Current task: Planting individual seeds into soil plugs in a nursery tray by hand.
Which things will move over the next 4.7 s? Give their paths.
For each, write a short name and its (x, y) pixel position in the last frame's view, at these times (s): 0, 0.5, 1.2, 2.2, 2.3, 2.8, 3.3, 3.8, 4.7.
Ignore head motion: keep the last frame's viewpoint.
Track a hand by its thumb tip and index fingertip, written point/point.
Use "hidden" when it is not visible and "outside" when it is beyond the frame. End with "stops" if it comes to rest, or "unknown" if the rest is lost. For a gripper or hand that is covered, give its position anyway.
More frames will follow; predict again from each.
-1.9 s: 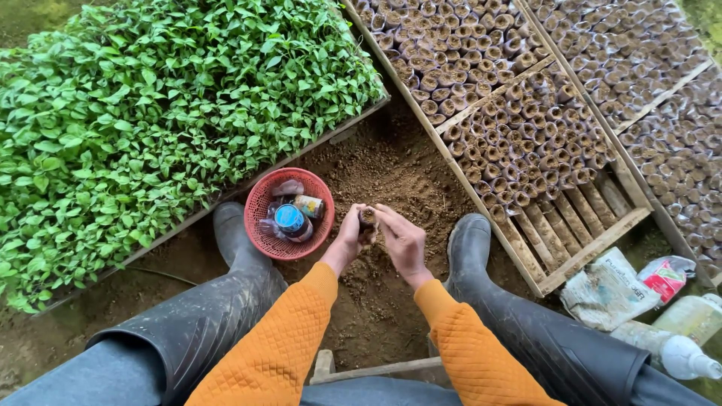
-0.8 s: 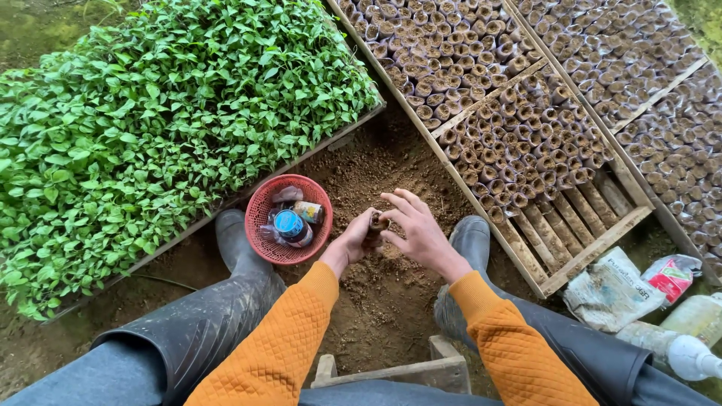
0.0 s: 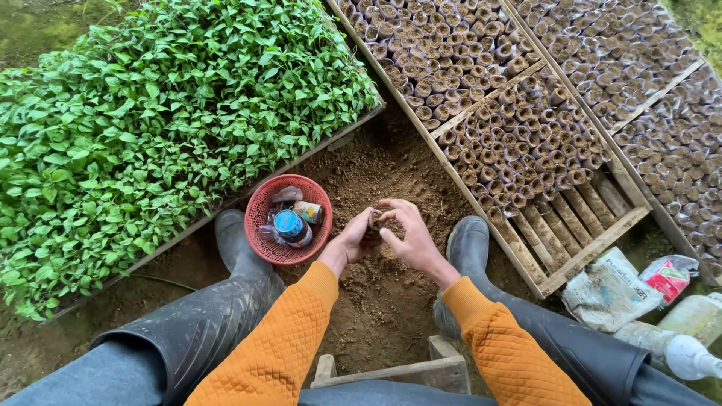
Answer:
left hand: (384, 208)/(371, 225) (383, 209)/(377, 226) (380, 204)/(382, 220) (370, 206)/(377, 216) (369, 208)/(376, 219) (367, 213)/(376, 226) (363, 204)/(371, 215) (365, 208)/(377, 221) (375, 209)/(380, 218)
right hand: (380, 231)/(380, 221) (379, 230)/(379, 227) (381, 230)/(378, 222) (374, 261)/(369, 236) (377, 259)/(367, 246) (374, 226)/(370, 220) (385, 267)/(400, 245) (397, 229)/(393, 221) (369, 238)/(372, 216)

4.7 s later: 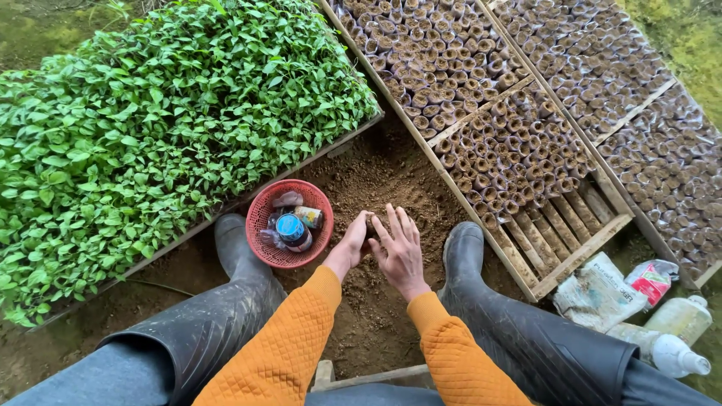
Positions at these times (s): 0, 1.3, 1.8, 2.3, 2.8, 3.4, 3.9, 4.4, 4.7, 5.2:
small soil-filled plastic seedling bag: (370, 224) (542, 189) (561, 234) (533, 208) (539, 203) (533, 203) hidden hidden hidden hidden
left hand: (374, 213)/(378, 222) (395, 244)/(391, 219) (395, 268)/(392, 224) (394, 263)/(391, 226) (393, 265)/(387, 230) (394, 266)/(390, 229) (395, 270)/(379, 235) (373, 272)/(348, 247) (379, 268)/(360, 255) (402, 242)/(395, 243)
right hand: (370, 239)/(373, 218) (527, 205)/(524, 193) (546, 232)/(546, 229) (526, 207)/(534, 199) (529, 205)/(543, 200) (526, 207)/(532, 202) (499, 226)/(511, 211) (535, 250)/(542, 228) (596, 229)/(587, 204) (410, 235)/(414, 210)

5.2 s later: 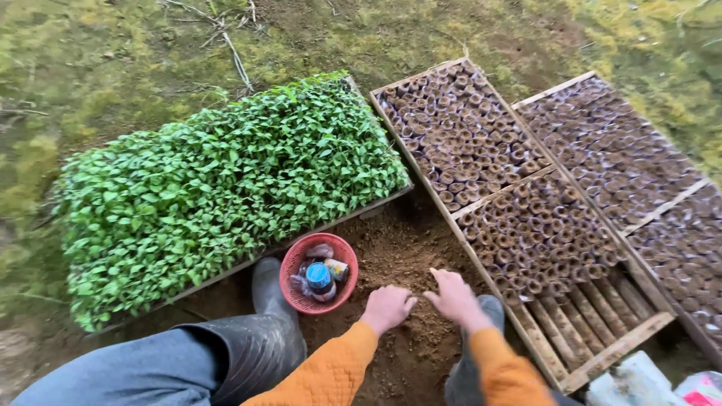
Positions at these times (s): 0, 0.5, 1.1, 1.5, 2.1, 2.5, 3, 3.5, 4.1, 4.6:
small clear plastic seedling bag: (298, 282) (297, 273) (295, 262) (294, 254) (439, 241) (472, 250) (458, 247) (459, 242) (461, 237) (452, 243)
left hand: (415, 299)/(408, 300) (375, 244)/(379, 236) (295, 285)/(292, 275) (293, 258)/(290, 257) (443, 252)/(448, 229) (461, 254)/(466, 229) (452, 242)/(458, 241) (452, 241)/(452, 231) (470, 249)/(477, 225) (449, 243)/(461, 220)
right hand: (424, 294)/(430, 270) (389, 300)/(413, 292) (404, 307)/(427, 294) (400, 292)/(420, 280) (444, 246)/(449, 233) (486, 247)/(485, 246) (466, 251)/(468, 240) (455, 248)/(462, 240) (455, 247)/(455, 247) (454, 247)/(454, 247)

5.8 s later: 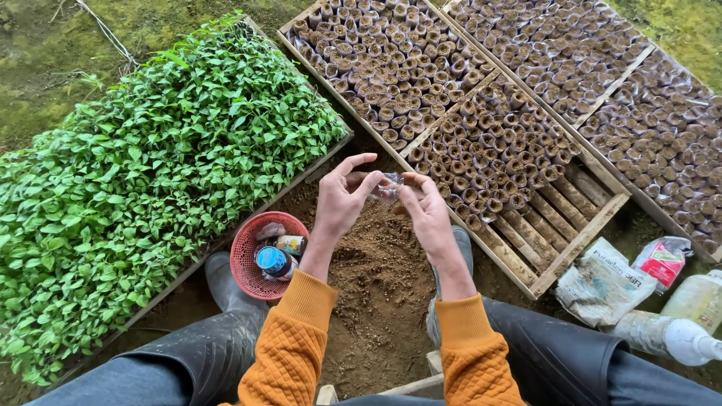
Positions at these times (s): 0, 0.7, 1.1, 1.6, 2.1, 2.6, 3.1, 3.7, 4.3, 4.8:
small clear plastic seedling bag: (387, 186) (385, 208) (346, 197) (327, 203) (354, 260) (348, 251) (338, 261) (338, 260) (340, 256) (339, 270)
left hand: (381, 176)/(377, 155) (386, 203)/(375, 164) (366, 212)/(348, 164) (353, 233)/(352, 209) (369, 292)/(358, 278) (373, 284)/(356, 276) (362, 296)/(348, 283) (360, 287)/(346, 279) (361, 284)/(348, 274) (360, 301)/(347, 290)
right hand: (401, 189)/(402, 177) (374, 230)/(385, 184) (324, 248)/(325, 221) (348, 260)/(350, 251) (378, 252)/(370, 250) (383, 255)/(378, 227) (368, 247)/(362, 230) (366, 256)/(356, 255) (364, 280)/(375, 248) (336, 236)/(328, 215)

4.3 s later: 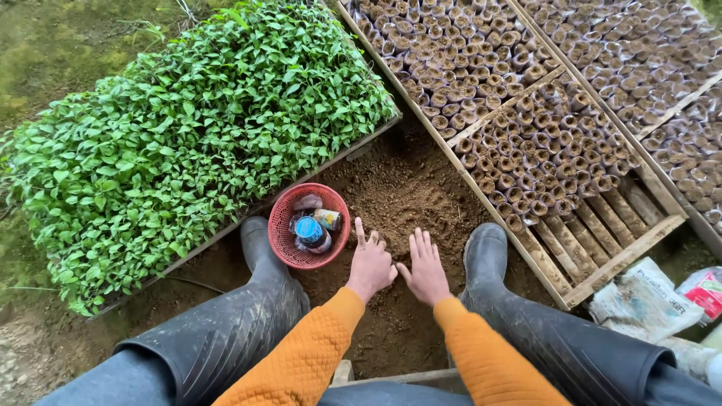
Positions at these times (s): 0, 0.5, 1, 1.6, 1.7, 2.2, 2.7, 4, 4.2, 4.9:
left hand: (394, 269)/(381, 257) (392, 285)/(379, 273) (390, 275)/(378, 261) (385, 272)/(383, 258) (387, 271)/(390, 249) (387, 274)/(379, 259) (379, 273)/(374, 264) (379, 277)/(371, 267) (380, 276)/(371, 268) (388, 271)/(386, 263)
right hand: (395, 265)/(410, 235) (371, 219)/(367, 196) (384, 255)/(374, 234) (389, 242)/(382, 229) (388, 249)/(377, 230) (404, 245)/(394, 216) (389, 255)/(376, 243) (383, 257)/(373, 246) (399, 246)/(389, 244) (395, 255)/(383, 245)

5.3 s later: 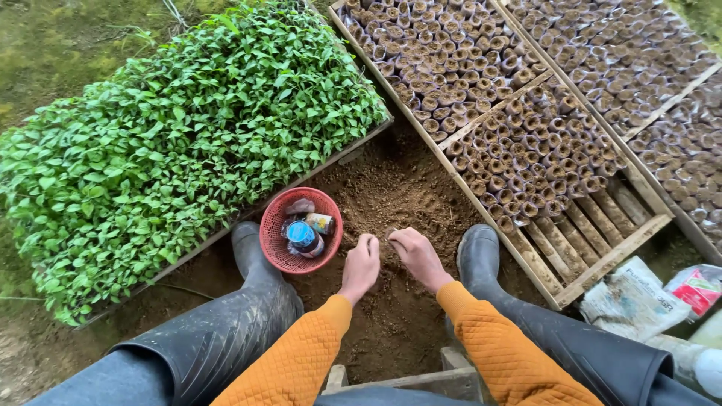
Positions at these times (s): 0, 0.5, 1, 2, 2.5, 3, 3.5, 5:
small clear plastic seedling bag: (373, 241) (374, 237) (362, 240) (383, 232) (371, 250) (355, 252) (380, 235) (373, 239)
left hand: (375, 238)/(375, 241) (366, 221)/(383, 230) (357, 224)/(369, 230) (381, 219)/(391, 226) (370, 234)/(377, 240) (353, 238)/(361, 242) (379, 219)/(387, 225) (368, 226)/(381, 229)
right hand: (392, 242)/(390, 240) (410, 228)/(419, 212) (375, 244)/(384, 222) (383, 243)/(384, 226) (391, 235)/(397, 215) (381, 237)/(374, 233) (380, 246)/(379, 229) (371, 253)/(369, 231)

